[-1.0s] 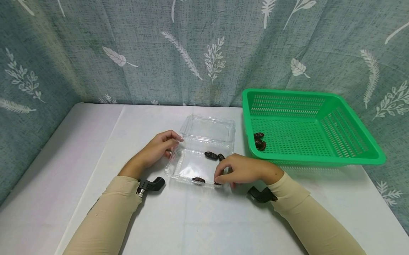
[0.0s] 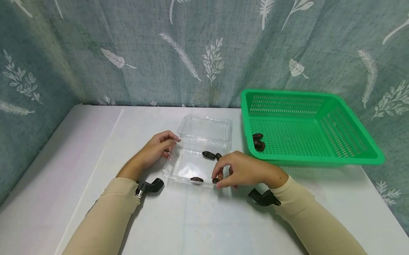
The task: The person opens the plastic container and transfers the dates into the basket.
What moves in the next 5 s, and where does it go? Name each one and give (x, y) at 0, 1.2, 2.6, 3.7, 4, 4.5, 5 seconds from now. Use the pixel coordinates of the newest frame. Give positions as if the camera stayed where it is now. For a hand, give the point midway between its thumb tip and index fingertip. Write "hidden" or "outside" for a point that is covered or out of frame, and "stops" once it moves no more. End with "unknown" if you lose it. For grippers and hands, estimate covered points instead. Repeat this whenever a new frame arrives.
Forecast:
dark brown date: (216, 180) (238, 132) (272, 144) stops
right hand: (210, 184) (234, 133) (268, 139) (253, 121) (229, 138) (196, 171) (192, 178)

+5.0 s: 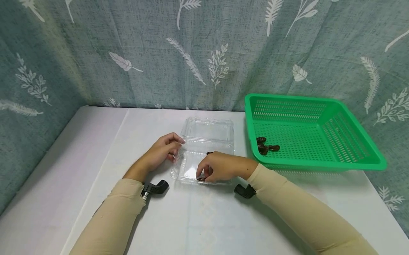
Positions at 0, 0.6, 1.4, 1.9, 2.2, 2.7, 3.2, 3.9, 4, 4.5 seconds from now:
dark brown date: (201, 179) (204, 165) (283, 138) (287, 149) (288, 153) stops
right hand: (197, 180) (201, 166) (277, 141) (282, 148) (279, 143) (245, 137) (207, 154) (211, 155) stops

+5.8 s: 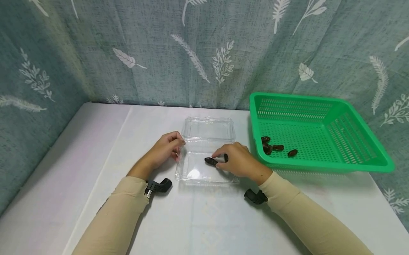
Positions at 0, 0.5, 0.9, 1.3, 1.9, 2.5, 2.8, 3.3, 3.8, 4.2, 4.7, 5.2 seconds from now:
long dark brown date: (211, 161) (210, 161) (210, 161) (212, 160) (241, 139) (279, 135) (283, 145) (286, 153) stops
right hand: (209, 162) (208, 164) (210, 163) (211, 161) (240, 141) (277, 137) (281, 142) (281, 143) (275, 132) (238, 154) (210, 162) (215, 159)

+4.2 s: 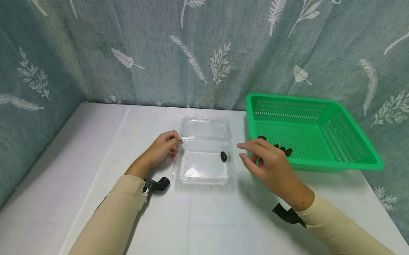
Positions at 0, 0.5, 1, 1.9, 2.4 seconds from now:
right hand: (235, 152) (207, 161) (212, 158) stops

